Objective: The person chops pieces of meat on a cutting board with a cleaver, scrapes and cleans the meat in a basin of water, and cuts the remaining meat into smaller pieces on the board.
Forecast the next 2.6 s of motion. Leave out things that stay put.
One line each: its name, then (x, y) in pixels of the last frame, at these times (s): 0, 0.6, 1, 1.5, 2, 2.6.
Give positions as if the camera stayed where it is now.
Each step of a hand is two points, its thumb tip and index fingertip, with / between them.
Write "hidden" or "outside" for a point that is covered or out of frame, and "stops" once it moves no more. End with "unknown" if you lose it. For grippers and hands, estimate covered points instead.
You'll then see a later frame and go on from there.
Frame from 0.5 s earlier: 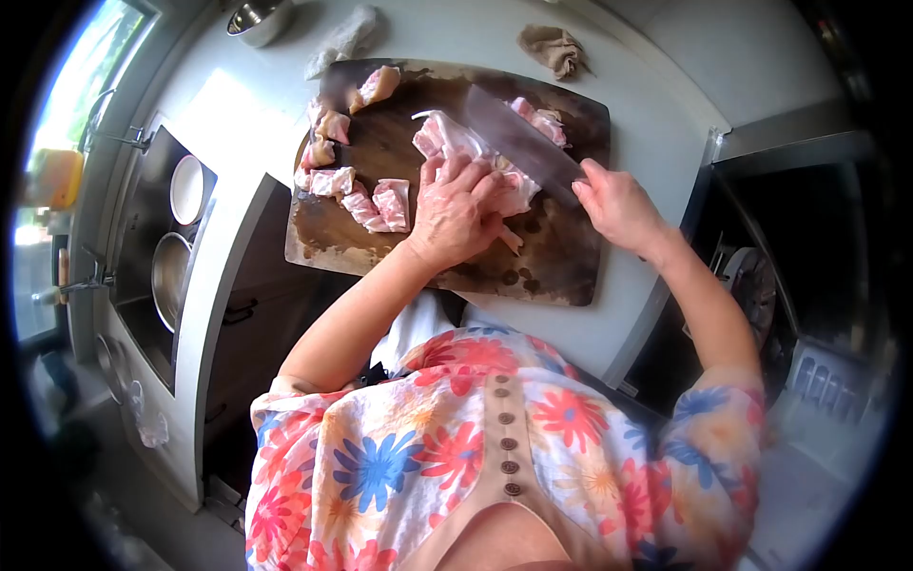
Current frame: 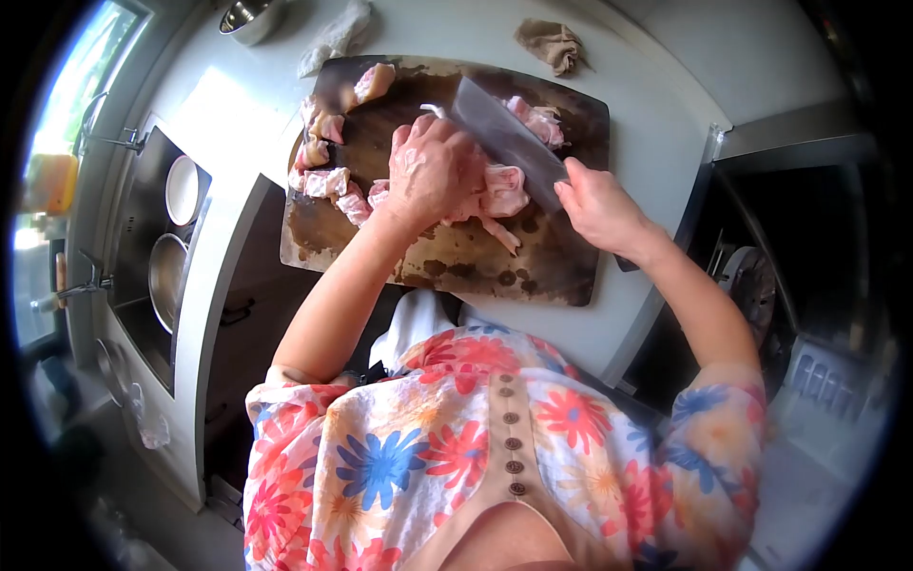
steel cleaver: (514, 146) (452, 98) (454, 80) (464, 102) (463, 103) (502, 72)
left hand: (476, 160)/(470, 147) (476, 162)/(469, 144) (479, 167)/(472, 152) (474, 163)/(467, 154) (474, 161)/(469, 153) (504, 204)/(505, 174)
right hand: (557, 183)/(573, 187) (503, 142)/(503, 136) (487, 116)/(499, 112) (506, 142)/(516, 130) (505, 152)/(514, 137) (535, 115)/(550, 117)

